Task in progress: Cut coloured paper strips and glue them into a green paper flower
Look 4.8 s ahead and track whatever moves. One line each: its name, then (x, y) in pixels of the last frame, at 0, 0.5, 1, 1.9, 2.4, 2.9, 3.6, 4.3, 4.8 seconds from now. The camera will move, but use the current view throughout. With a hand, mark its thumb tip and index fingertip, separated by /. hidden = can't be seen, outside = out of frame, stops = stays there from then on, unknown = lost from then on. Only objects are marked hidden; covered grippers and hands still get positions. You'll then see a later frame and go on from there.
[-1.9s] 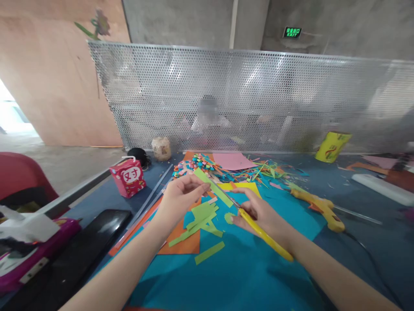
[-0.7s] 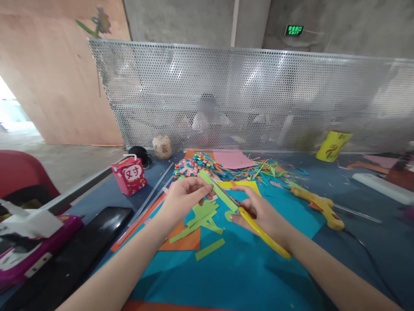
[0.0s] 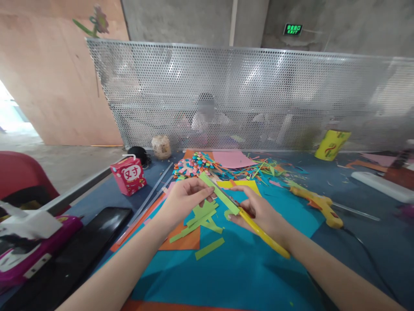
yellow and red scissors: (243, 213) (244, 214) (242, 214) (245, 201) (245, 204) (245, 205) (245, 206) stops
green paper strip: (219, 193) (219, 194) (219, 195) (209, 181) (196, 169) (198, 171) (199, 172) stops
left hand: (216, 189)/(213, 195) (219, 192)/(214, 199) (222, 197)/(218, 204) (206, 179)/(205, 184) (194, 168)/(193, 173) (196, 171)/(195, 175) (197, 172)/(195, 176) (196, 172)/(195, 176) (199, 174)/(198, 178)
right hand: (229, 215)/(229, 192) (229, 219)/(230, 191) (227, 220)/(229, 191) (233, 205)/(237, 185) (233, 213)/(234, 188) stops

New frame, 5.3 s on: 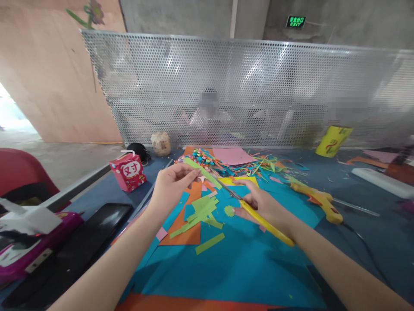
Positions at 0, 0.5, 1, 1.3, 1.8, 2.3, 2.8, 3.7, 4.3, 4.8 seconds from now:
yellow and red scissors: (244, 204) (244, 204) (244, 202) (244, 202) (245, 205) (245, 204) (244, 198) (244, 196) (243, 194) (241, 193)
green paper strip: (203, 172) (205, 173) (207, 175) (207, 175) (208, 176) (209, 177) (215, 186) (235, 194) stops
pile of green paper scraps: (202, 210) (202, 210) (202, 210) (202, 210) (202, 210) (202, 210) (202, 210) (202, 210) (210, 213) (206, 213)
left hand: (201, 171)/(200, 175) (202, 172)/(200, 176) (203, 173)/(202, 177) (203, 174)/(202, 178) (205, 174)/(204, 179) (205, 174)/(204, 178) (212, 184)/(210, 188) (216, 204)/(224, 195) (222, 206)/(221, 183) (219, 192)/(215, 181)
right hand: (233, 210)/(232, 185) (233, 209)/(233, 184) (233, 208)/(233, 184) (233, 210)/(233, 184) (232, 211)/(232, 185) (232, 210)/(232, 185) (231, 203)/(235, 180) (240, 199)/(239, 180) stops

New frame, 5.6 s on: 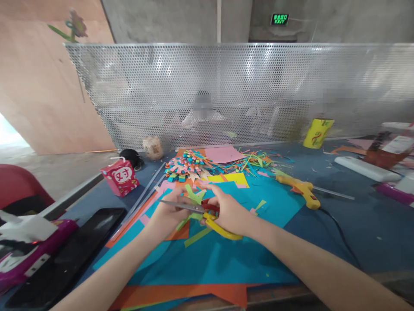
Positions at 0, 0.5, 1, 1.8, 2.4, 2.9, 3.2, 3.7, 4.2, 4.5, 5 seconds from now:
yellow and red scissors: (207, 213) (207, 232) (209, 224) (221, 194) (221, 195) (216, 201) (215, 198) stops
pile of green paper scraps: (193, 202) (190, 206) (192, 205) hidden hidden (192, 208) (185, 207) (187, 205) (182, 203) (180, 209) (177, 213)
left hand: (199, 204)/(194, 189) (181, 211)/(187, 186) (180, 220)/(192, 193) (208, 205)/(205, 174) (207, 211)/(210, 188) (202, 214)/(207, 205) (205, 228)/(210, 202) (207, 220)/(212, 210) (211, 211)/(208, 204) (214, 226)/(217, 212) (217, 234)/(222, 212)
right hand: (205, 223)/(200, 186) (210, 237)/(193, 191) (209, 233)/(199, 184) (216, 203)/(219, 169) (217, 204)/(217, 169) (215, 210)/(210, 172) (216, 207)/(211, 171) (218, 206)/(214, 169) (213, 205)/(213, 168) (212, 205)/(211, 171) (215, 206)/(210, 172)

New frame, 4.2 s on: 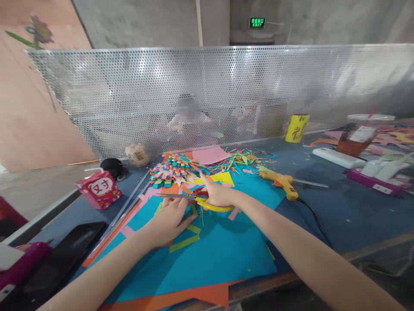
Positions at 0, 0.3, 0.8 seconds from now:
pile of green paper scraps: (165, 210) (162, 216) (159, 221)
left hand: (195, 214)/(193, 207) (197, 230)/(201, 215) (201, 237)/(205, 215)

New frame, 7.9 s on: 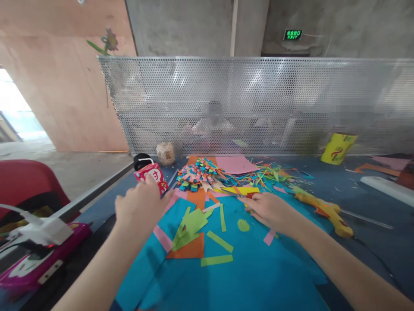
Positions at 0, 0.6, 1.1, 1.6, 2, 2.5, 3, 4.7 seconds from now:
green paper strip: (220, 242) (220, 242) (220, 242) (220, 242) (220, 242) (220, 242) (215, 228) (205, 203)
left hand: (176, 191)/(160, 191) (183, 204)/(176, 203) (183, 223)/(186, 213) (177, 218)/(186, 207) (184, 219)/(186, 203) (186, 214)/(194, 202) (203, 222)/(214, 215) (203, 203)/(205, 208)
right hand: (252, 210)/(238, 199) (247, 207)/(238, 192) (264, 165)/(257, 163) (223, 212)/(212, 207) (217, 220)/(207, 208) (219, 244)/(207, 224) (217, 229)/(207, 218) unknown

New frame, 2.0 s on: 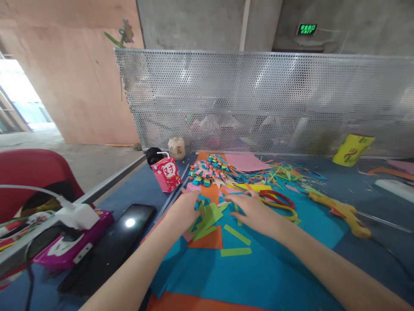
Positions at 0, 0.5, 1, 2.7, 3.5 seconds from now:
green paper strip: (237, 234) (237, 234) (233, 221) (223, 197) (225, 199)
yellow hot glue gun: (341, 211) (341, 211) (341, 211) hidden (269, 187)
left hand: (200, 211)/(201, 196) (202, 207)/(208, 196) (222, 215)/(231, 209) (222, 197)/(222, 202) (223, 194)/(221, 199)
right hand: (233, 214)/(222, 202) (237, 236)/(224, 217) (236, 222)/(226, 211) unknown

